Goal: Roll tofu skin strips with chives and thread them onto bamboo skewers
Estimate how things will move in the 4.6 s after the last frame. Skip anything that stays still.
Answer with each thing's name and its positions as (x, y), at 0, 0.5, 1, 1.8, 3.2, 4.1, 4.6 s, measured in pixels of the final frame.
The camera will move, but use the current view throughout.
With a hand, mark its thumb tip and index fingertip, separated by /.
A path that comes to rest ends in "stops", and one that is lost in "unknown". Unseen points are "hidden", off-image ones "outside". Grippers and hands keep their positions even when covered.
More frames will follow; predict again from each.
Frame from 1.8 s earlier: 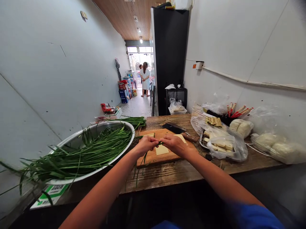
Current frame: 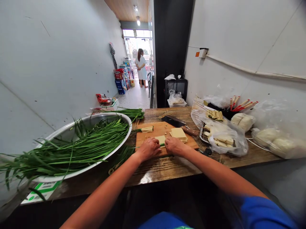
left hand: (161, 149)/(159, 150) (160, 147)/(158, 149) (158, 145)/(158, 149) (156, 146)/(158, 146) (159, 145)/(158, 149) (155, 144)/(156, 145) (157, 144)/(154, 147)

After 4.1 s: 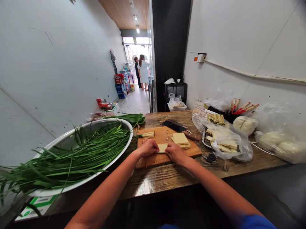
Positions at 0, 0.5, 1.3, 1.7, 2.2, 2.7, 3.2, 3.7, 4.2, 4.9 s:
right hand: (166, 152)/(168, 155) (167, 154)/(166, 154) (167, 152)/(167, 153) (166, 150)/(168, 153) (167, 147)/(167, 149) (167, 150)/(168, 151) (166, 148)/(167, 149) (166, 144)/(167, 147) (166, 146)/(166, 147) (144, 172)/(147, 169)

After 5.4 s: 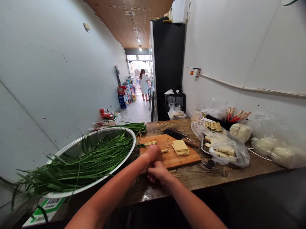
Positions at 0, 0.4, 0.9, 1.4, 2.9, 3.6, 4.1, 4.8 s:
tofu skin sheet: (164, 151) (164, 150) (159, 142) (165, 150) stops
bamboo skewer with tofu chive rolls: (150, 144) (150, 143) (173, 160) (170, 161) (167, 158) (166, 157) (166, 157) (164, 153)
left hand: (158, 152)/(157, 154) (158, 151)/(158, 154) (156, 144)/(155, 146) (162, 150)/(162, 152) stops
right hand: (148, 173)/(147, 173) (145, 163)/(146, 163) (180, 197)/(181, 198) (178, 183)/(174, 179) (171, 180)/(168, 174) (171, 180)/(167, 174) (171, 179)/(167, 173) (168, 175)/(164, 169)

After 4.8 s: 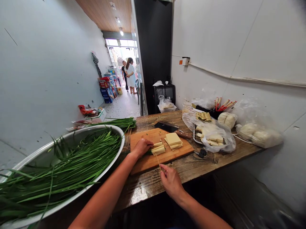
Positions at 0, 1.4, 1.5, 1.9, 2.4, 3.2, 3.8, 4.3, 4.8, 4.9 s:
tofu skin sheet: (157, 144) (158, 143) (156, 142) (144, 138) (140, 139) stops
bamboo skewer with tofu chive rolls: (157, 150) (158, 148) (157, 147) (145, 141) (139, 141) stops
tofu skin sheet: hidden hidden hidden hidden hidden (172, 137) (158, 140) (157, 149) (155, 155) (155, 155)
left hand: (152, 146)/(153, 148) (155, 148)/(156, 148) (154, 146)/(154, 143) (136, 150)/(137, 145) (137, 158)/(142, 151) (171, 142)/(173, 140) (157, 138)/(157, 143) (152, 157)/(155, 157) (78, 197)/(91, 190) (60, 201)/(73, 193)
right hand: (162, 172)/(158, 166) (159, 165)/(155, 160) (159, 165)/(155, 159) (147, 157)/(145, 155) (139, 157)/(138, 157) (177, 138)/(177, 140) (162, 141)/(161, 137) (163, 154)/(164, 155) (125, 149)/(126, 151) (110, 147)/(111, 150)

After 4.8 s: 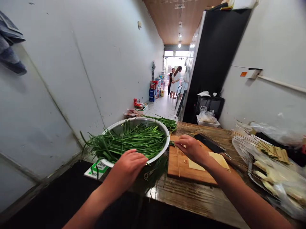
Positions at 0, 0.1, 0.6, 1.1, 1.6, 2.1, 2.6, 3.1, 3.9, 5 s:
small bunch of chives: hidden hidden hidden (143, 129) (152, 126) (150, 124) (147, 125) (150, 126) (180, 97) (161, 129)
left hand: (145, 165)/(151, 164) (134, 160)/(139, 159) (129, 163)/(136, 160) (139, 135)/(142, 129) (144, 134)/(149, 126) (143, 126)/(145, 127) (149, 130)/(150, 134) (149, 132)/(149, 136) (145, 138)/(144, 137) (164, 130)/(158, 136)
right hand: (176, 144)/(174, 147) (163, 137)/(162, 139) (153, 141)/(153, 139) (148, 132)/(148, 133) (156, 128)/(159, 131) (157, 135)/(157, 133) (148, 127)/(148, 126) (155, 123)/(154, 125) (191, 93)/(193, 97) (165, 134)/(165, 122)

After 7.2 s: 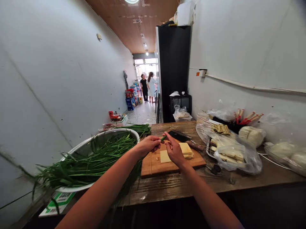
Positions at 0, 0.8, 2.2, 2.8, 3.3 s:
small bunch of chives: (163, 139) (175, 143) (171, 152) (171, 149) (170, 148)
left hand: (164, 141)/(163, 145) (179, 146)/(174, 150) (172, 154)/(168, 160) (170, 151)/(169, 154) (170, 150)/(173, 154)
right hand: (167, 144)/(164, 132) (177, 147)/(175, 139) (173, 154)/(175, 157) (172, 153)/(174, 156) (172, 146)/(172, 147)

